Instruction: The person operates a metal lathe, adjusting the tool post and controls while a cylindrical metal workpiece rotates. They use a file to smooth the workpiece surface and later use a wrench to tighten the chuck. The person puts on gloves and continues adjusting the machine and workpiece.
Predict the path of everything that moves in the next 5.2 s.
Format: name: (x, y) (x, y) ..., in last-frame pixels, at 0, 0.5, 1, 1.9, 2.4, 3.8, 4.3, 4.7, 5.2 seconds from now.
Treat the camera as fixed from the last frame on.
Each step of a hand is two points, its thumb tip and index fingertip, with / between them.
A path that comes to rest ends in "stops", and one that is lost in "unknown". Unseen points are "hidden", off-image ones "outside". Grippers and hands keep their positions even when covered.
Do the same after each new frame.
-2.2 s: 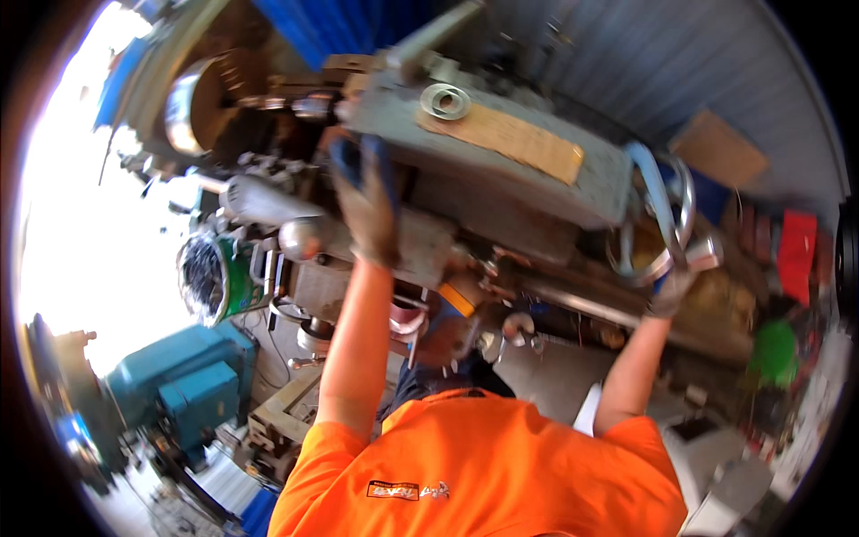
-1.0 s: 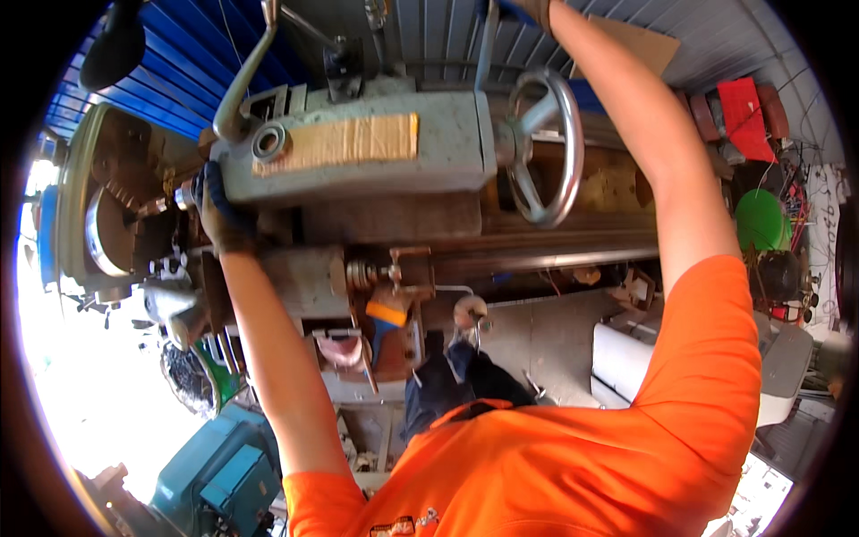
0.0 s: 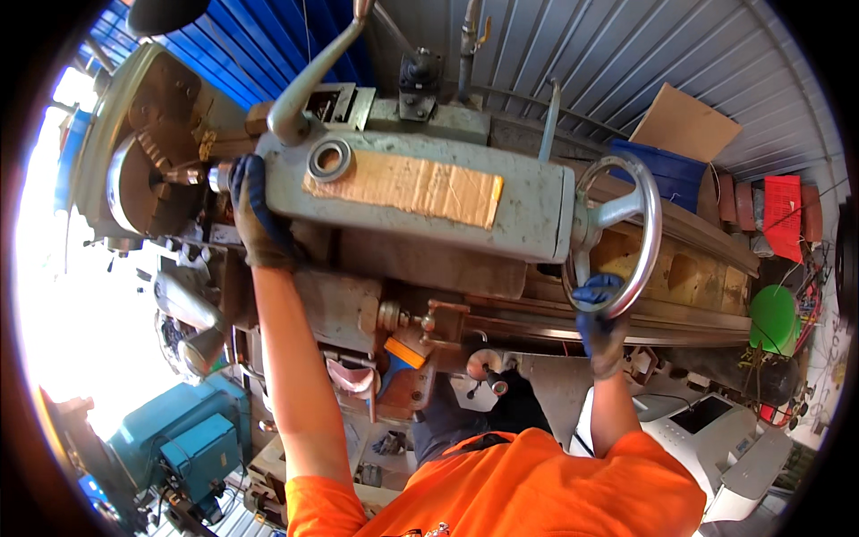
grey lathe tailstock: (413, 195) (405, 191) (471, 215) (486, 211) (335, 229) stops
steel ball bearing: (329, 160) (329, 160) (329, 160) (329, 160) (416, 176) (210, 169) (203, 176) (207, 175) (212, 172)
left hand: (270, 184)/(256, 159) (239, 159)/(256, 146) (297, 176)/(297, 165) (211, 434)/(218, 396) (202, 450)/(210, 430) (126, 152)/(129, 137) (122, 158)/(122, 145) (122, 157)/(122, 148) (130, 156)/(128, 144)
right hand: (590, 304)/(589, 284) (545, 321)/(542, 300) (611, 317)/(605, 308) (662, 283)/(659, 254) (445, 174)/(468, 115) (229, 173)/(237, 150) (220, 193)/(224, 151) (222, 196)/(235, 157) (218, 196)/(236, 162)

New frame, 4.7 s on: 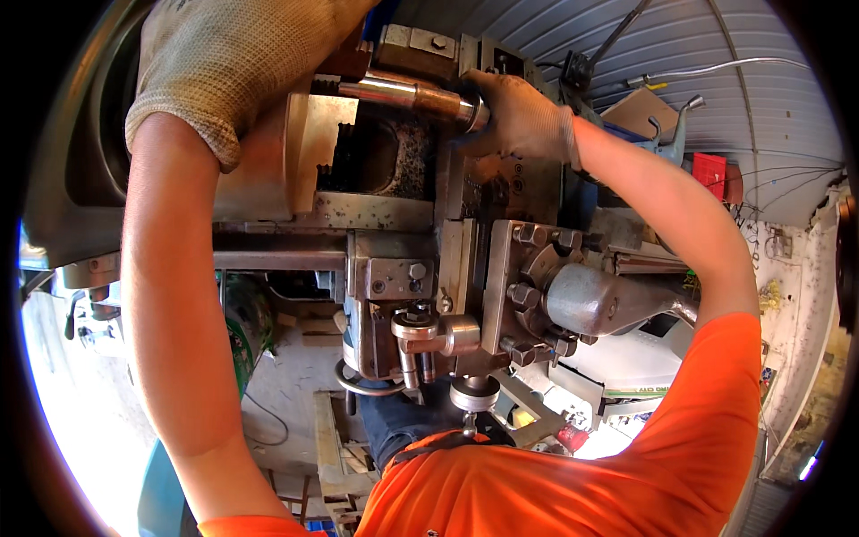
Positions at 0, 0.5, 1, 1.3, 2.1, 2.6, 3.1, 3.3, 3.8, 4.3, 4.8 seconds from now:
steel ball bearing: (475, 114) (482, 111) (479, 109) (475, 112) (517, 119) (617, 158) (669, 187) (682, 196) (691, 209) stops
round lathe chuck: (268, 148) (268, 148) (268, 148) (268, 148) (268, 148) (268, 148) (268, 148) (268, 148) (281, 102) (261, 102) (258, 105)
right hand: (465, 149)/(459, 95) (464, 148)/(454, 101) (457, 144)/(450, 96) (457, 145)/(452, 106) (493, 143)/(490, 117) (733, 197)/(717, 181) (671, 197)/(678, 179) (674, 193)/(686, 176) (659, 308)/(668, 291) (528, 409)/(532, 398) (511, 411)/(517, 399)

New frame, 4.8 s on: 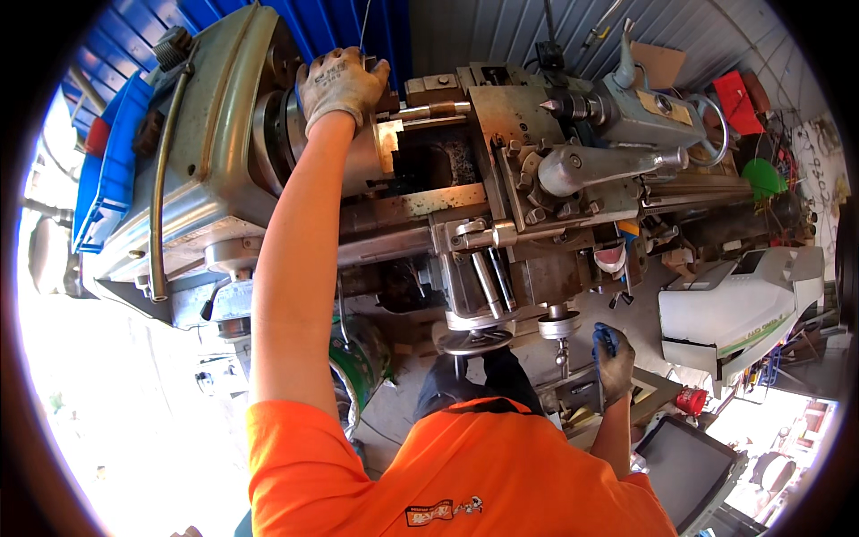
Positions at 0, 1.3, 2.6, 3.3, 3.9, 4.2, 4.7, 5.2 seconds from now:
T-handle chuck key: hidden hidden hidden (289, 102) (304, 84) (345, 96) (332, 122) (328, 66)
long steel pipe: hidden hidden (226, 216) (307, 289) (218, 246) (209, 247) (191, 251) (181, 207)
left hand: (380, 61)/(354, 55) (369, 64)/(345, 46) (377, 353)/(363, 307) (307, 81)/(315, 85) (320, 83)/(314, 96) (353, 114)/(338, 112) (353, 128)/(333, 129) (323, 74)/(308, 69)
right hand: (599, 342)/(601, 329) (589, 338)/(592, 324) (368, 396)/(343, 334) (334, 401)/(333, 394) (209, 348)/(203, 347) (143, 291)/(134, 294) (159, 282)/(149, 290) (174, 301)/(168, 313)

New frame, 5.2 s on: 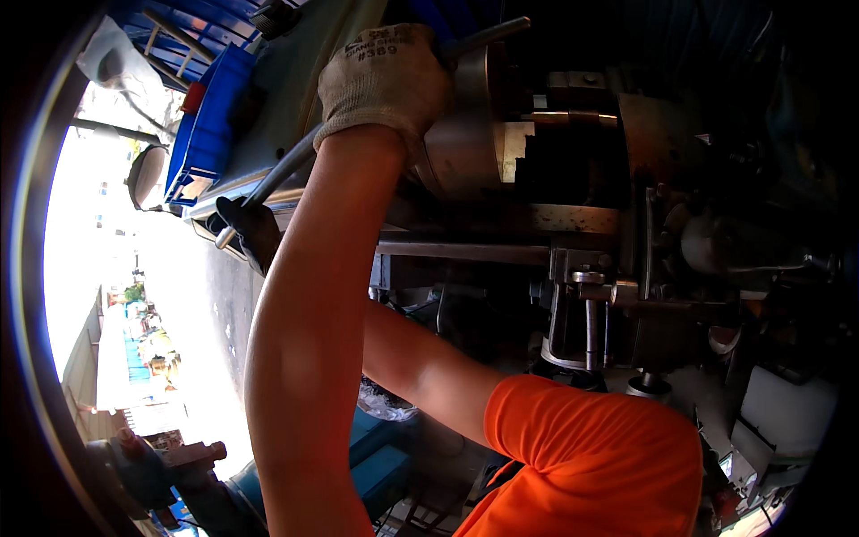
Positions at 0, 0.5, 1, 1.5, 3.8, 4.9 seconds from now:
T-handle chuck key: (440, 51) (445, 49) (464, 42) hidden (403, 71) (407, 84)
long steel pipe: (275, 181) (283, 175) (289, 159) hidden (479, 304) hidden
left hand: (432, 60)/(417, 51) (444, 57)/(415, 52) (445, 52)/(427, 44) (407, 27)/(387, 21) (417, 145)/(435, 127) (384, 108)/(405, 70)
right hand: (253, 272)/(247, 279) (329, 341)/(324, 349) (320, 311)/(319, 323) (322, 365)/(322, 378) (576, 105)/(570, 102) (551, 136)/(566, 113)

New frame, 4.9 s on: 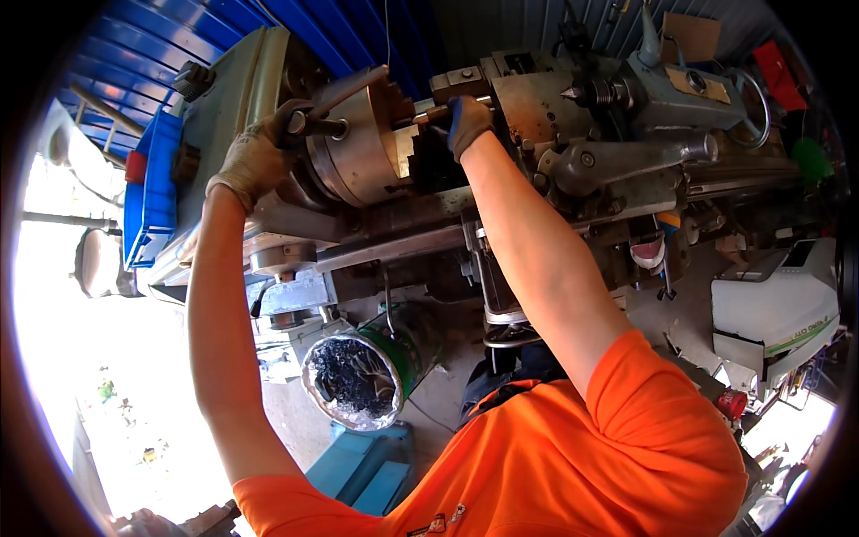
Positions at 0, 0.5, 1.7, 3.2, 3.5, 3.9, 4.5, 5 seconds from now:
stepped metal shaft: (450, 110) (445, 114) (456, 109) (478, 82) (455, 111) (464, 102) (455, 111) (452, 111)
long steel pipe: hidden hidden hidden (380, 296) (371, 284) (349, 270) (331, 280) (275, 260)
left hand: (297, 144)/(307, 110) (312, 140)/(302, 115) (287, 168)/(290, 153) (283, 128)/(301, 127) (300, 118)/(305, 120) (320, 110)/(332, 103) (295, 125)/(306, 107) (313, 122)/(312, 128)
right hand: (440, 131)/(449, 109) (439, 130)/(446, 110) (441, 125)/(452, 113) (479, 53)/(464, 63) (437, 104)/(452, 104) (456, 94)/(455, 94) (448, 91)/(438, 93) (449, 92)/(440, 93)

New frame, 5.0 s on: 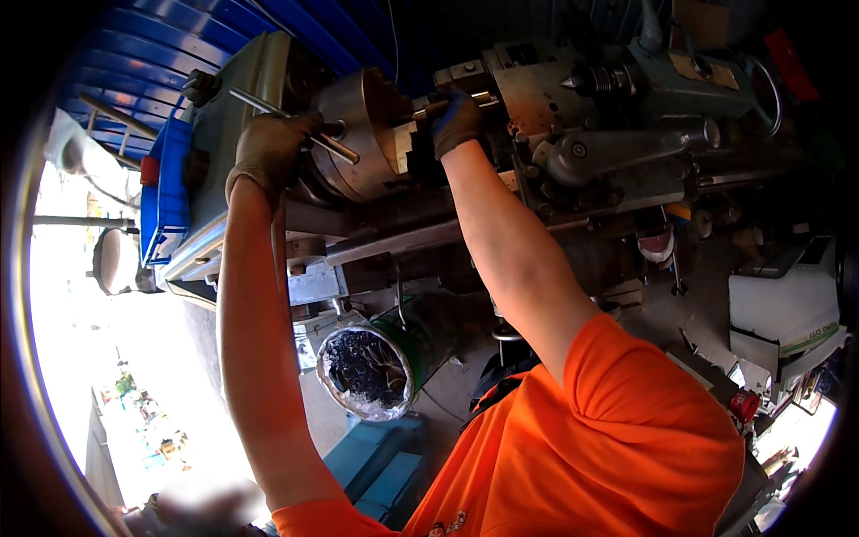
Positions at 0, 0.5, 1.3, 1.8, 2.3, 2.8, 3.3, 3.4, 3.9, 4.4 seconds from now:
T-handle chuck key: (298, 126) (298, 124) (301, 119) (299, 119) (305, 114) (299, 109) (293, 107) (297, 106) (312, 99) (277, 101)
long steel pipe: (281, 255) (290, 266) (300, 258) (370, 270) (458, 263) (429, 264) (383, 268) (366, 265) (324, 249) (300, 269)
left hand: (311, 124)/(312, 130) (333, 127)/(310, 136) (334, 133)/(326, 116) (312, 102)/(321, 111) (336, 104)/(334, 99) (326, 104)/(330, 93) (325, 99)/(332, 103) (328, 99)/(330, 104) (347, 107)/(331, 106) (303, 106)/(309, 91)
right hand: (451, 87)/(442, 87) (453, 86)/(442, 87) (453, 90)/(437, 101) (370, 306)/(363, 299) (469, 299)/(465, 284) (437, 305)/(430, 292) (393, 341)/(398, 363) (377, 343)/(387, 371) (296, 335)/(295, 350) (291, 359)/(302, 385)

